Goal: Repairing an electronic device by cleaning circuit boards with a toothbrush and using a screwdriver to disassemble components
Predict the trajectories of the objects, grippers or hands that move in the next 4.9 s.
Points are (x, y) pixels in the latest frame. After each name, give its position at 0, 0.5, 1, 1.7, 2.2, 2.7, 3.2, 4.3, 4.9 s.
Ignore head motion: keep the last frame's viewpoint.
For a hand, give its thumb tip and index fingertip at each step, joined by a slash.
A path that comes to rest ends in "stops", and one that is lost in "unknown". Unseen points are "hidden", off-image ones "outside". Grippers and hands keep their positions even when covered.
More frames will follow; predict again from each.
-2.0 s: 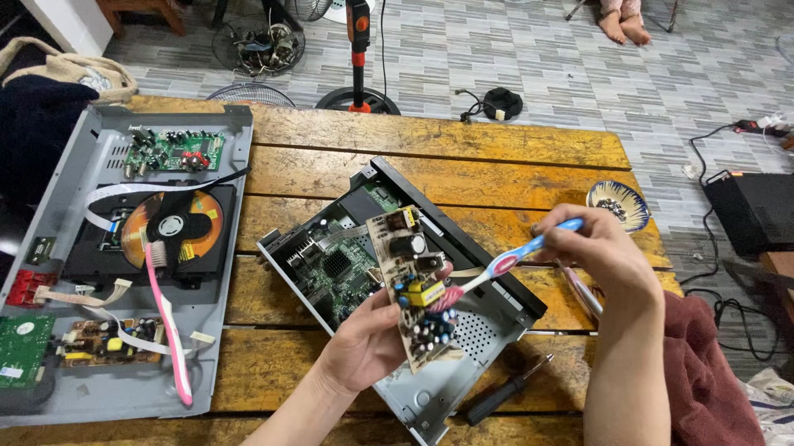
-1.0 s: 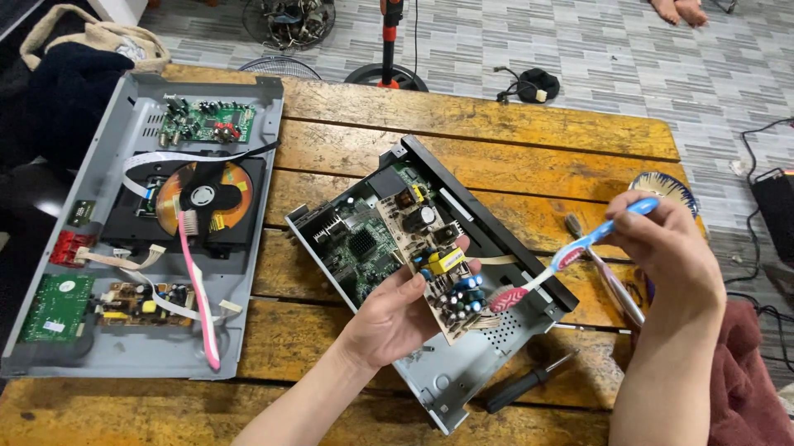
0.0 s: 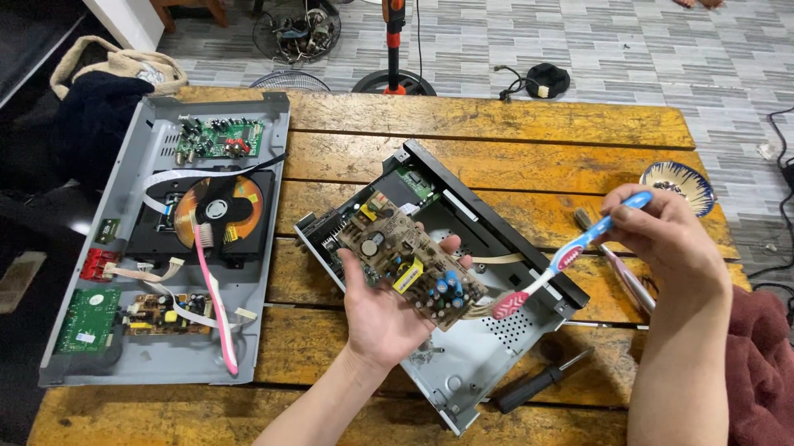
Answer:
power supply circuit board: (408, 265) (412, 275) (412, 278) (424, 273) (433, 279) (453, 302) (452, 308) (443, 301) (432, 288)
blue toothbrush: (569, 255) (562, 258) (533, 265) (523, 255) (538, 274) (547, 271) (552, 224) (538, 221) (549, 249)
left hand: (342, 247)/(433, 232) (351, 253)/(435, 243) (350, 251)/(433, 247) (370, 248)/(457, 248) (382, 260)/(468, 259) (421, 277)/(479, 277) (412, 269)/(487, 274) (397, 257)/(475, 270) (386, 245)/(462, 258)
right hand: (616, 210)/(607, 210) (606, 212)/(596, 218) (568, 220)/(560, 222) (576, 225)/(571, 219) (598, 265)/(590, 257) (614, 255)/(609, 238) (631, 200)/(623, 198) (600, 191)/(591, 191) (596, 217)/(587, 217)

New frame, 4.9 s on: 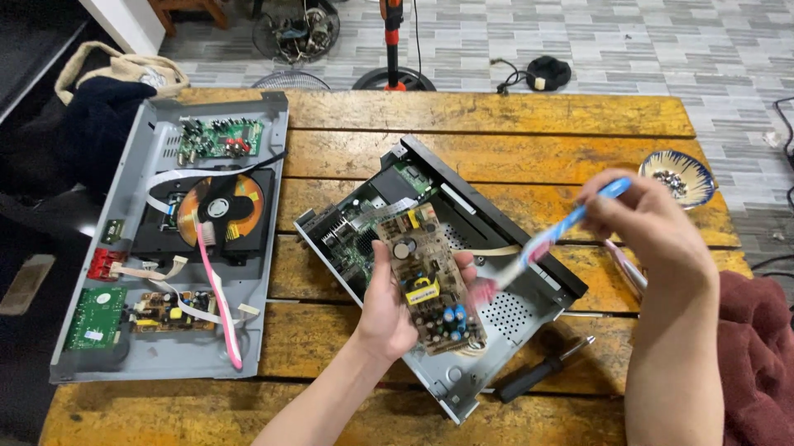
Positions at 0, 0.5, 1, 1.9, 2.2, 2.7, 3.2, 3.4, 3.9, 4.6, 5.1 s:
power supply circuit board: (427, 279) (382, 232) (335, 181) (353, 174) (369, 160) (378, 159) stops
blue toothbrush: (546, 240) (619, 160) (737, 224) (537, 233) stops
small metal device chassis with black front panel: (440, 278) (440, 278) (440, 278) (440, 278) (440, 278) (440, 278) (431, 269) (432, 265) (434, 262) (450, 276) (439, 269)
left hand: (380, 237)/(455, 249) (325, 197)/(389, 177) (299, 155)/(336, 144) (344, 158)/(356, 149) (345, 162)/(329, 173) (348, 296)/(338, 256) (308, 251)/(284, 238) (319, 247)/(292, 234) (330, 255)/(298, 221) (332, 250)/(305, 219) (320, 247)/(299, 222)
right hand: (589, 206)/(581, 206) (674, 159)/(673, 160) outside (614, 265)/(609, 253) (629, 289)/(636, 271) (636, 322)/(636, 299) (568, 326)/(568, 275) (580, 301)/(565, 268) (574, 288)/(563, 273) (622, 339)/(609, 317) unknown

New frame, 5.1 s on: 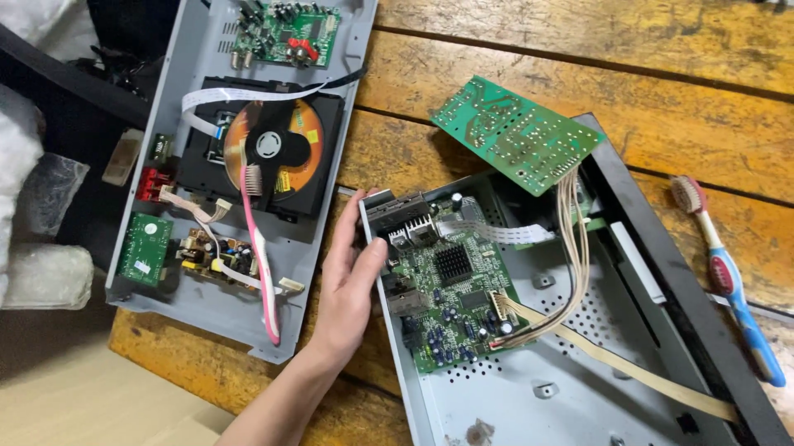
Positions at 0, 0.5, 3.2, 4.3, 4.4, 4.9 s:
small metal device chassis with black front panel: (548, 337) (538, 338) (505, 349) stops
left hand: (380, 245)/(360, 194) (379, 253)/(361, 194) outside/(367, 418) outside/(443, 399) outside/(398, 409) outside/(358, 347)

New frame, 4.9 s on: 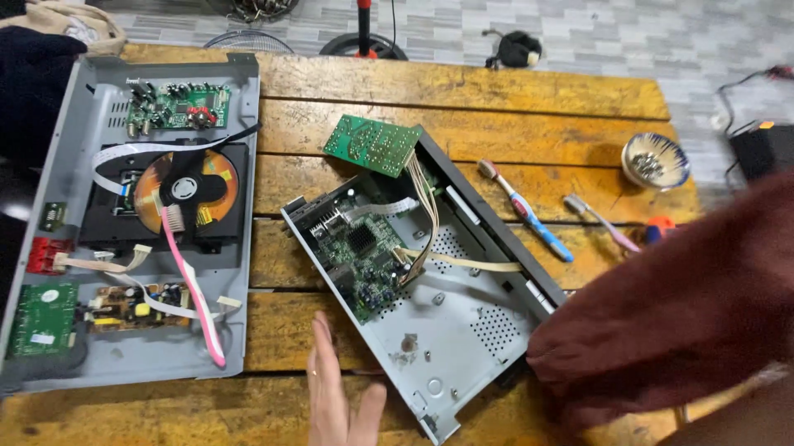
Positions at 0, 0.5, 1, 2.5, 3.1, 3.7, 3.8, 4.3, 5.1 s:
small metal device chassis with black front panel: (424, 279) (438, 284) (437, 288) (403, 287) (399, 295) (393, 294) (392, 301) (390, 288) (395, 291)
maroon cloth: (601, 343) (633, 352) (603, 367) (549, 322) (525, 277) (570, 316) (570, 317) (568, 205) (608, 234)
left hand: (379, 386)/(312, 322) (404, 340)/(335, 302) (380, 356)/(338, 295) (330, 345)/(302, 277) (321, 346)/(294, 279) (321, 342)/(293, 281) (322, 345)/(292, 282) (322, 344)/(293, 279) (339, 351)/(293, 283)

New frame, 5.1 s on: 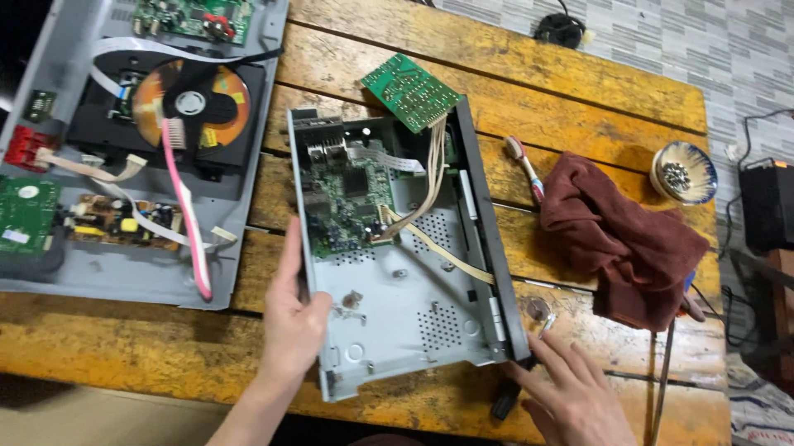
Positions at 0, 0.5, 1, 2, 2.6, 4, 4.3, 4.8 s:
small metal device chassis with black front panel: (399, 248) (428, 253) stops
left hand: (329, 298)/(293, 218) (372, 308)/(320, 243) (342, 207)/(289, 149) (386, 227)/(392, 196) (385, 225)/(388, 196) (431, 245)/(400, 220) (425, 238)/(398, 225) (420, 237)/(388, 236)
right hand: (529, 396)/(511, 362) (595, 368)/(565, 341) (594, 309)/(589, 300) (409, 244)/(415, 244) (410, 241)/(413, 243) (435, 301)/(431, 275) (593, 364)/(599, 348) (690, 422)/(691, 415)

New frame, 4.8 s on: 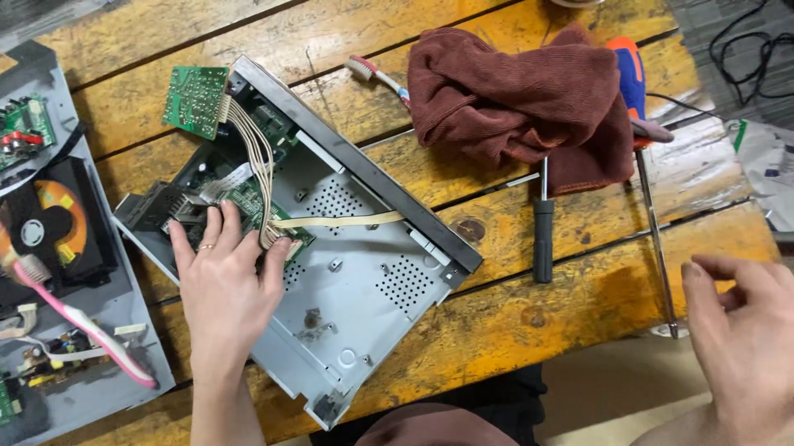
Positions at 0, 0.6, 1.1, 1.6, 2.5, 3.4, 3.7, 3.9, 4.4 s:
black-handled screwdriver: (543, 225) (540, 219) (348, 303) (326, 289) (335, 289) (322, 298) (313, 301) (312, 301) (327, 306)
right hand: (699, 267)/(701, 257) (539, 250)/(566, 238) (374, 340)/(372, 301) (352, 319)/(354, 288) (351, 314)/(359, 278) (354, 325)/(328, 277) (348, 324)/(320, 280) (342, 326)/(319, 280) (348, 326)/(339, 272)

